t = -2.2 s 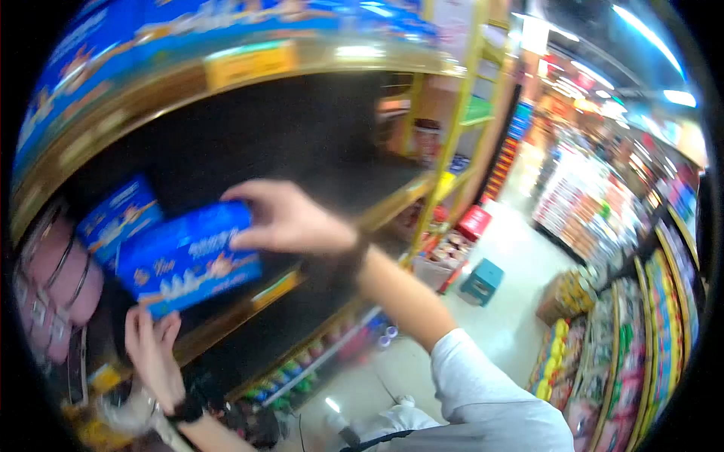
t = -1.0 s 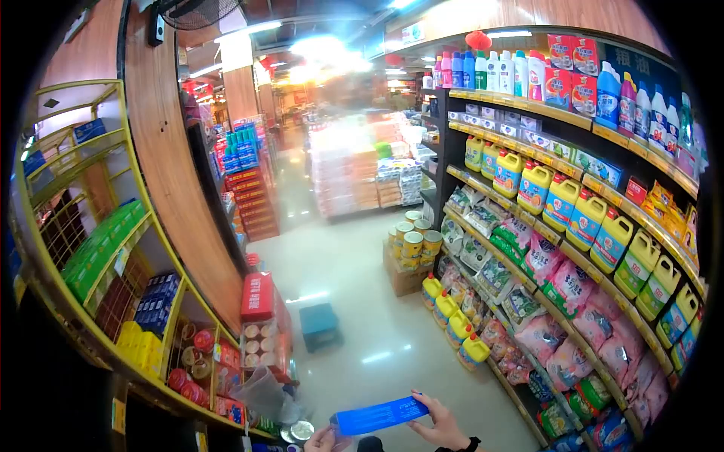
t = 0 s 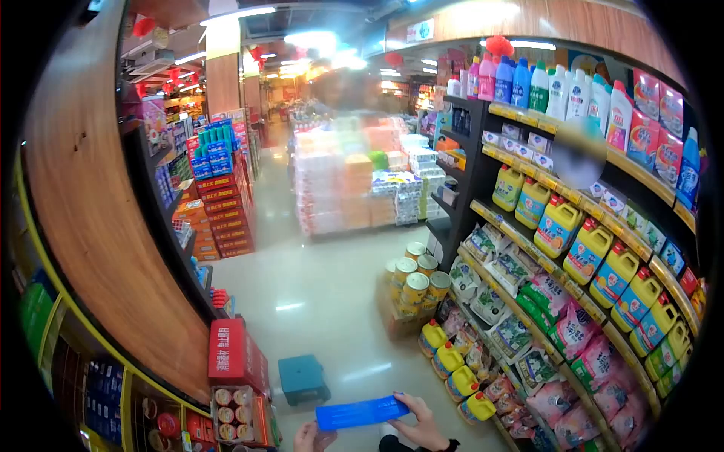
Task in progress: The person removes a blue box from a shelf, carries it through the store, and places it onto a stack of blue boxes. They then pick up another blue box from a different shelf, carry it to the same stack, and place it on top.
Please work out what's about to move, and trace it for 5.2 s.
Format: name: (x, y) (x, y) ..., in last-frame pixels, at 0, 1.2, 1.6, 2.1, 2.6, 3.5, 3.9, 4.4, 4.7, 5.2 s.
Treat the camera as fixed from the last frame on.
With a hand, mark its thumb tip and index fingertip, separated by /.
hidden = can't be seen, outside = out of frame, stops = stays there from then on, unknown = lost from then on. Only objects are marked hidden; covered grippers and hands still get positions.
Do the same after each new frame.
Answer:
blue mosquito repellent box: (362, 412) (341, 239) (324, 229) (323, 196) (320, 184) (276, 175) (271, 167) (267, 157) (263, 153) (258, 150)
left hand: (317, 427)/(320, 420) (314, 246)/(323, 248) (306, 242)/(308, 241) (303, 203)/(307, 205) (301, 188)/(305, 188) (270, 184)/(271, 183) (266, 173)/(267, 173) (262, 163)/(263, 162) (258, 156)/(259, 156) (252, 155)/(254, 155)
right hand: (395, 421)/(399, 399) (355, 237)/(358, 221) (339, 223)/(339, 210) (337, 192)/(338, 183) (330, 183)/(333, 176) (286, 170)/(286, 163) (279, 163)/(280, 159) (274, 154)/(275, 151) (270, 152)/(271, 148) (263, 148)/(264, 144)

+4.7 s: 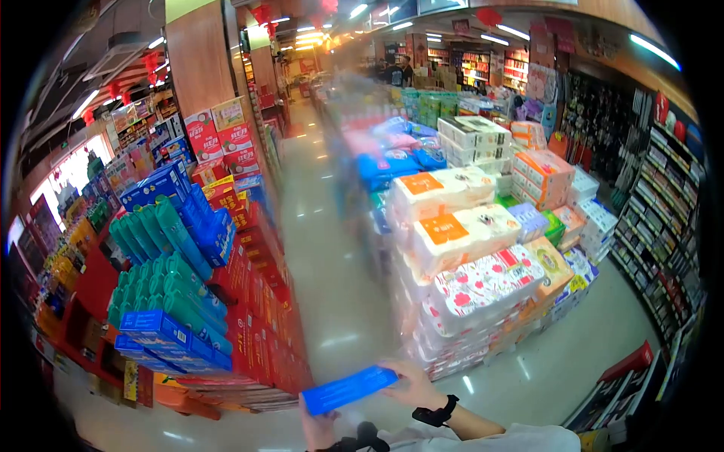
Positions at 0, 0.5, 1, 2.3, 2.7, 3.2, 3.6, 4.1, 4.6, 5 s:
blue mosquito repellent box: (350, 390) (306, 332) (302, 263) (316, 190) (285, 186) (272, 186) (265, 176) (256, 176) (243, 183) (234, 189)
left hand: (328, 401)/(333, 401) (286, 343)/(295, 340) (289, 273)/(292, 271) (292, 197)/(300, 198) (264, 199)/(272, 196) (255, 197)/(264, 197) (253, 187)/(260, 188) (247, 182)/(252, 183) (229, 196)/(232, 195) (222, 202)/(225, 200)
right hand: (382, 392)/(380, 364) (327, 333)/(326, 306) (323, 264)/(322, 246) (329, 188)/(332, 175) (296, 180)/(295, 168) (285, 181)/(283, 172) (277, 168)/(273, 161) (262, 171)/(256, 167) (254, 176)/(248, 171) (247, 184)/(240, 177)

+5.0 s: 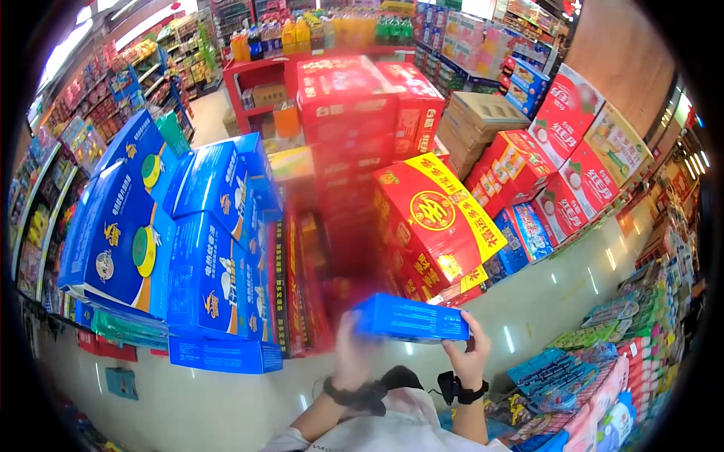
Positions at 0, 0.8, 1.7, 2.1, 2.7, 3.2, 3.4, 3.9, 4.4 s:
blue mosquito repellent box: (409, 320) (332, 183) (284, 167) (278, 172) (273, 176) (280, 179) (280, 179) (280, 179) hidden
left hand: (347, 314)/(368, 310) (310, 208)/(305, 199) (314, 223)/(309, 213) (315, 231)/(312, 222) (315, 242)/(313, 237) (332, 265)/(338, 262) (347, 294)/(354, 294) (284, 390)/(289, 383) outside/(178, 451)
right hand: (442, 342)/(462, 313) (363, 202)/(377, 177) (299, 174)/(298, 151) (293, 175)/(284, 150) (289, 190)/(273, 153) (345, 222)/(339, 198) (357, 268)/(347, 257) (307, 415)/(297, 416) (177, 448)/(169, 449)

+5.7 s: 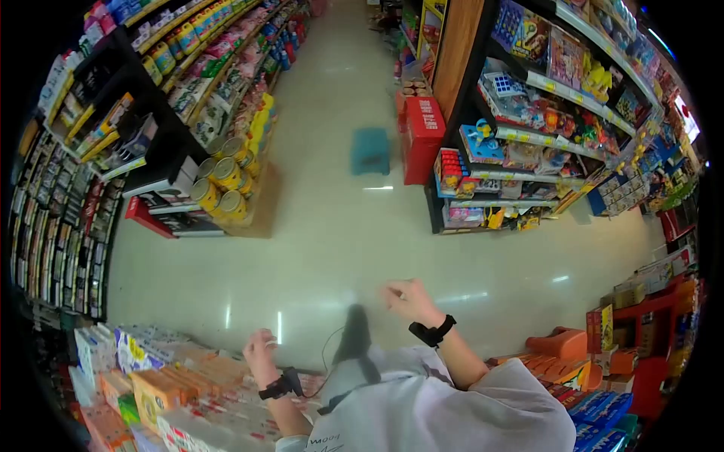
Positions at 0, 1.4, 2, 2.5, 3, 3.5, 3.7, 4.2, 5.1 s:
left hand: (257, 330)/(268, 336) (260, 69)/(262, 68) (276, 42)/(278, 43) (280, 29)/(280, 33) (298, 11)/(298, 11) outside outside outside outside
right hand: (385, 291)/(380, 289) (312, 57)/(309, 53) (303, 40)/(303, 38) (320, 34)/(321, 33) (335, 13)/(336, 11) (355, 7)/(358, 7) outside outside outside

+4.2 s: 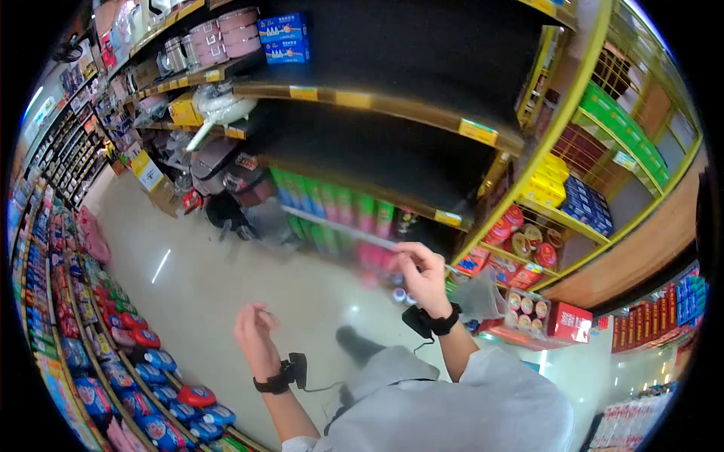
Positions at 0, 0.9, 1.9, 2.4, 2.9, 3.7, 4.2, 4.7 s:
blue mosquito repellent box: (283, 28) (283, 28) (282, 26) (268, 56) (357, 197) outside outside outside
left hand: (249, 307)/(263, 307) (251, 41)/(258, 44) (263, 35)/(273, 41) (243, 55)/(258, 60) unknown
right hand: (400, 255)/(392, 249) (288, 30)/(298, 27) (291, 28)/(301, 11) (275, 84)/(295, 55) unknown

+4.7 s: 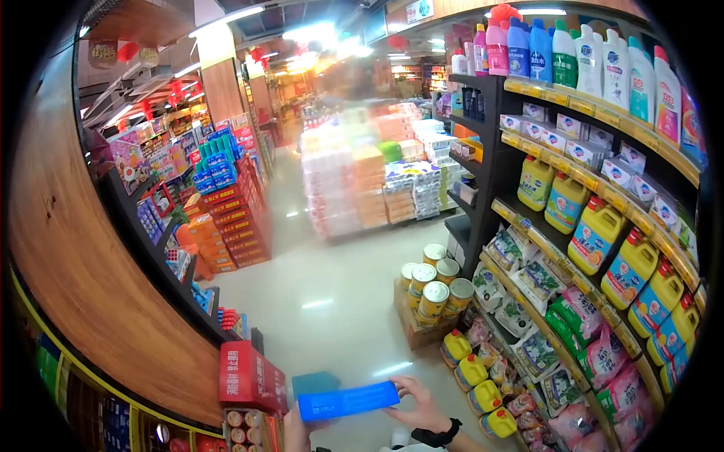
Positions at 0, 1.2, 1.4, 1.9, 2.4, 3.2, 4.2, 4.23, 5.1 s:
blue mosquito repellent box: (348, 401) (317, 250) (310, 238) (321, 203) (319, 189) (275, 185) (262, 162) (262, 162) (256, 158)
left hand: (297, 408)/(316, 412) (296, 269)/(307, 273) (289, 255)/(298, 258) (298, 218)/(306, 222) (299, 204)/(304, 208) (263, 200)/(267, 201) (251, 173)/(254, 175) (251, 172)/(254, 174) (246, 163)/(252, 165)
right hand: (385, 409)/(391, 381) (338, 257)/(341, 237) (330, 246)/(332, 228) (338, 211)/(339, 198) (334, 193)/(334, 184) (287, 183)/(288, 178) (271, 167)/(270, 162) (271, 167)/(271, 162) (265, 162)/(268, 158)

